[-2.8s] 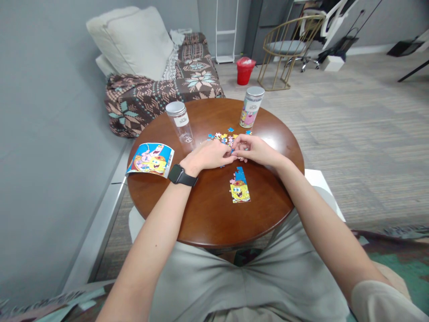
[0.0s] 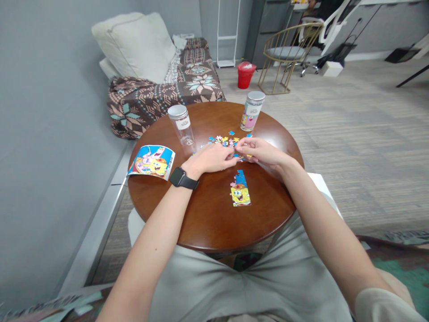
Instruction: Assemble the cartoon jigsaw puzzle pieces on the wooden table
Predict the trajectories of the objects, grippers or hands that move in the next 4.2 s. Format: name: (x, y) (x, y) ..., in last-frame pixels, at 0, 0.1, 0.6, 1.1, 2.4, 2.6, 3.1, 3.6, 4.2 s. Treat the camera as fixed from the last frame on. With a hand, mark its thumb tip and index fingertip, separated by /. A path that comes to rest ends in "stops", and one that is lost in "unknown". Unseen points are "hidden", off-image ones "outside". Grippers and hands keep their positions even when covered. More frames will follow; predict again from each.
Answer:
loose jigsaw puzzle pieces: (229, 145) (229, 145) (229, 145) (230, 144) (230, 147) (228, 150) (223, 152) stops
left hand: (236, 158)/(227, 162) (229, 156)/(227, 165) (225, 159)/(226, 165) (240, 162)/(231, 159) (230, 151)/(228, 152) (222, 139)/(219, 145) (209, 142)/(212, 151) (195, 138)/(201, 147) (199, 148)/(197, 154)
right hand: (233, 150)/(238, 151) (234, 149)/(238, 151) (235, 158)/(237, 151) (240, 162)/(243, 153) (236, 150)/(237, 147) (237, 150)/(236, 150) (234, 155)/(230, 157) (253, 146)/(247, 143) (250, 151)/(239, 141)

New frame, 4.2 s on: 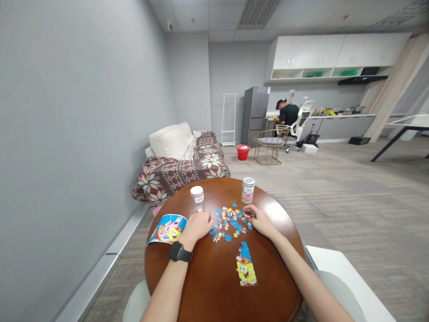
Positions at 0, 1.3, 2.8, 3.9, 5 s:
left hand: (210, 217)/(208, 223) (220, 226)/(217, 226) (213, 220)/(210, 221) stops
right hand: (253, 221)/(243, 211) (239, 211)/(232, 208) (228, 210)/(226, 207) (228, 212)/(226, 208) (229, 215)/(226, 208)

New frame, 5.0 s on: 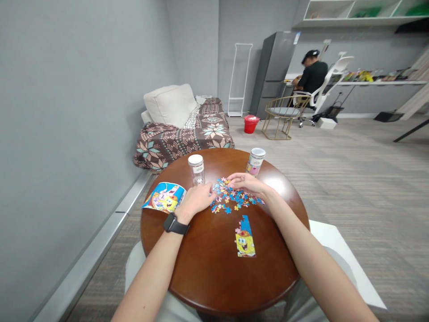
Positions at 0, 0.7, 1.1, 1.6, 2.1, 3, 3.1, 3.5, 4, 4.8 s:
left hand: (213, 192)/(210, 194) (214, 192)/(210, 194) (214, 192)/(210, 194) (219, 188)/(211, 197) (218, 189)/(216, 194) (220, 195)/(214, 200) (220, 195)/(214, 201) (220, 195)/(214, 201) (219, 197)/(215, 200) (226, 205)/(215, 205)

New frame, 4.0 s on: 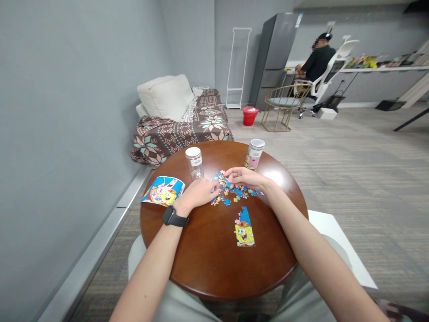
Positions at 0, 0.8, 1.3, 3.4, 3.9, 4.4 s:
loose jigsaw puzzle pieces: (232, 190) (232, 188) (232, 189) (221, 175) stops
left hand: (218, 189)/(214, 193) (225, 197)/(215, 197) (222, 202)/(215, 200) unknown
right hand: (229, 183)/(224, 177) (227, 179)/(226, 179) (228, 175)/(227, 174) unknown

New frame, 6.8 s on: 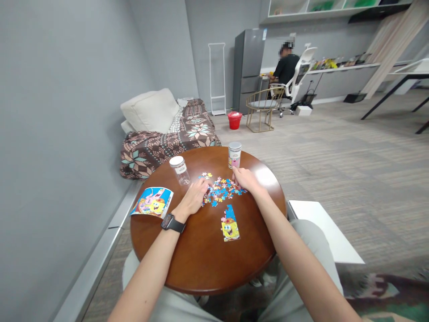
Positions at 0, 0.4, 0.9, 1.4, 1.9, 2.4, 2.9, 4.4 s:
left hand: (206, 183)/(213, 189) (218, 197)/(219, 187) (224, 206)/(225, 189) (215, 205)/(210, 184) (219, 203)/(217, 186) (214, 199)/(215, 190) (217, 201)/(218, 192) (207, 197)/(205, 197)
right hand: (232, 167)/(233, 182) (235, 165)/(236, 182) (225, 170)/(227, 183) (222, 191)/(217, 179) (224, 189)/(218, 181) (226, 187)/(220, 183) (218, 195)/(214, 192) (226, 188)/(219, 186)

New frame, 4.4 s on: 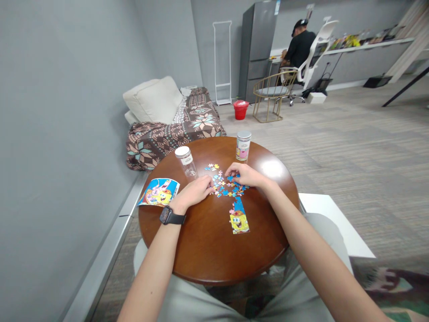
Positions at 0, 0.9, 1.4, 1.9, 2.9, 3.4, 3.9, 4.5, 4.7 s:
left hand: (214, 189)/(212, 189) (219, 186)/(217, 184) (223, 185)/(218, 184) (222, 185)/(219, 184) (222, 187)/(219, 185) (222, 188)/(219, 186) (220, 188)/(221, 186) (208, 181)/(207, 180) (207, 182)/(206, 183)
right hand: (234, 180)/(226, 177) (227, 178)/(222, 179) (224, 182)/(219, 177) (225, 183)/(221, 179) (224, 185)/(221, 181) (228, 186)/(221, 182) (233, 170)/(226, 168) (242, 162)/(239, 162) (244, 162)/(243, 162)

